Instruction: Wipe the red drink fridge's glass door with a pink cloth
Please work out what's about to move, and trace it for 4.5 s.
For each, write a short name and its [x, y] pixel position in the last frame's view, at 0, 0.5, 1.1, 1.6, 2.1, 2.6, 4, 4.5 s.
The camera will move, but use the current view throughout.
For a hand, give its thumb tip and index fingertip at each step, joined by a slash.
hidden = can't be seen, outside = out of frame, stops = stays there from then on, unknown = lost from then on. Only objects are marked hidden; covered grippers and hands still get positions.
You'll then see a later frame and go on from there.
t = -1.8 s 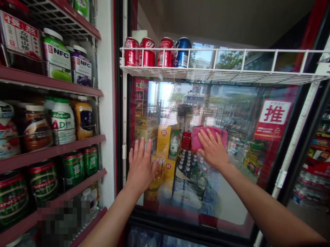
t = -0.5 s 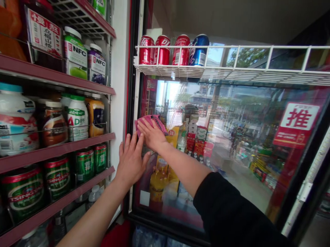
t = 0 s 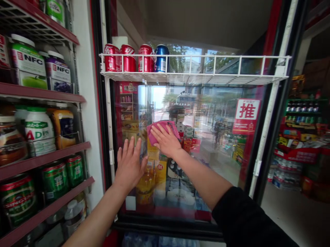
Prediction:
pink cloth: [163, 132] [198, 135] [214, 136] [244, 137] [206, 145] [209, 154] [168, 161] [149, 161]
left hand: [146, 155]/[140, 139] [167, 155]/[162, 138] [186, 155]/[182, 138] [190, 157]/[186, 141] [189, 160]/[185, 143] [177, 170]/[173, 154] [147, 187]/[139, 170] [138, 187]/[130, 172]
right hand: [154, 144]/[150, 130] [186, 142]/[187, 129] [201, 144]/[202, 130] [231, 139]/[241, 129] [197, 154]/[196, 140] [199, 160]/[198, 149] [164, 174]/[154, 165] [146, 172]/[136, 166]

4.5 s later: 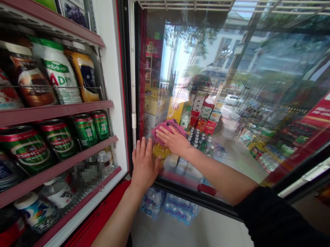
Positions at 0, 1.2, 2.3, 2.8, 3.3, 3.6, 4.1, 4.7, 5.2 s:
pink cloth: [170, 133] [152, 131] [216, 146] [192, 142] [245, 154] [268, 158] [282, 165] [241, 153] [254, 160]
left hand: [158, 156]/[151, 140] [148, 159]/[141, 143] [171, 161]/[166, 143] [181, 161]/[177, 142] [198, 169]/[195, 149] [208, 172]/[205, 150] [209, 174]/[204, 152] [214, 173]/[207, 150] [206, 174]/[201, 152]
right hand: [165, 143]/[156, 135] [146, 141]/[137, 134] [205, 157]/[199, 145] [185, 153]/[178, 142] [230, 161]/[230, 147] [247, 160]/[255, 148] [271, 162]/[292, 160] [226, 156]/[233, 143] [239, 156]/[257, 151]

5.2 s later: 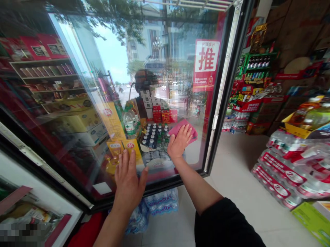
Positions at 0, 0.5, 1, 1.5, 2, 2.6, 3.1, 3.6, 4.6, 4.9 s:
pink cloth: [183, 132] [168, 132] [198, 114] [167, 125] [182, 111] [123, 112] [76, 118] [73, 142] [82, 156] [100, 151]
left hand: [145, 167]/[133, 150] [146, 167]/[134, 149] [147, 166]/[135, 147] [135, 167]/[122, 148] [119, 171]/[103, 154] [86, 185]/[61, 171] [73, 193]/[42, 182] [66, 202]/[36, 191] [83, 201]/[60, 190] [96, 190]/[76, 177]
right hand: [173, 135]/[183, 125] [160, 140]/[158, 127] [188, 114]/[199, 104] [161, 135]/[155, 123] [169, 115]/[176, 100] [110, 121]/[105, 104] [66, 133]/[48, 116] [67, 158]/[46, 154] [81, 168]/[63, 169] [98, 165]/[81, 164]

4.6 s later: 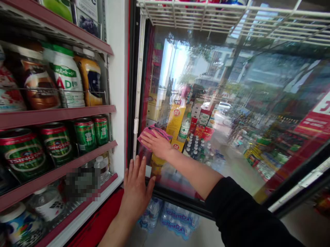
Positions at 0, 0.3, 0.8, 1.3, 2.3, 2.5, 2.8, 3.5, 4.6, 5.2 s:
pink cloth: [154, 138] [166, 140] [202, 151] [222, 138] [226, 128] [252, 131] [276, 139] [251, 134] [294, 146] [286, 156]
left hand: [151, 175]/[145, 157] [162, 172]/[157, 154] [184, 174]/[183, 154] unknown
right hand: [151, 147]/[141, 141] [162, 151]/[152, 144] [196, 162]/[187, 151] [210, 148]/[206, 134] [212, 139]/[211, 123] [233, 140]/[236, 124] [254, 137]/[272, 127] [236, 146]/[235, 131] [275, 145]/[299, 138] [268, 155]/[289, 149]

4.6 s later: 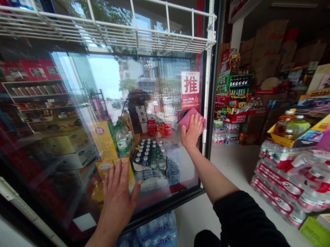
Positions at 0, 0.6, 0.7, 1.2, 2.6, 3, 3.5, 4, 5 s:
pink cloth: [192, 121] [193, 131] [192, 133] [189, 120] [153, 147] [179, 137] [160, 132] [110, 135] [63, 177]
left hand: [137, 180]/[127, 161] [130, 188]/[119, 168] [131, 188]/[120, 169] [135, 183]/[125, 165] [125, 187]/[114, 168] [116, 185]/[104, 166] [98, 195]/[82, 177] [66, 197]/[42, 178] [44, 230]/[11, 217]
right hand: [184, 126]/[192, 115] [185, 135]/[193, 125] [184, 138]/[192, 127] [179, 128]/[186, 116] [143, 153]/[150, 140] [170, 145]/[170, 133] [151, 140]/[151, 126] [98, 147]/[90, 132] [58, 200]/[36, 201]

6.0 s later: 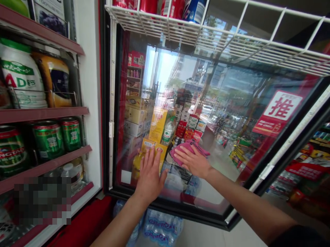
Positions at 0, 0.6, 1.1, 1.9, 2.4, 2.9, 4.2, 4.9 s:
pink cloth: [189, 152] [136, 143] [148, 147] [219, 167] [204, 165] [166, 152] [209, 156] [255, 138]
right hand: [180, 164]/[173, 154] [131, 155]/[122, 149] [143, 159]/[133, 153] [213, 177]/[205, 168] [197, 175]/[189, 165] [158, 164]/[149, 156] [199, 164]/[198, 152] [238, 136]/[255, 127]

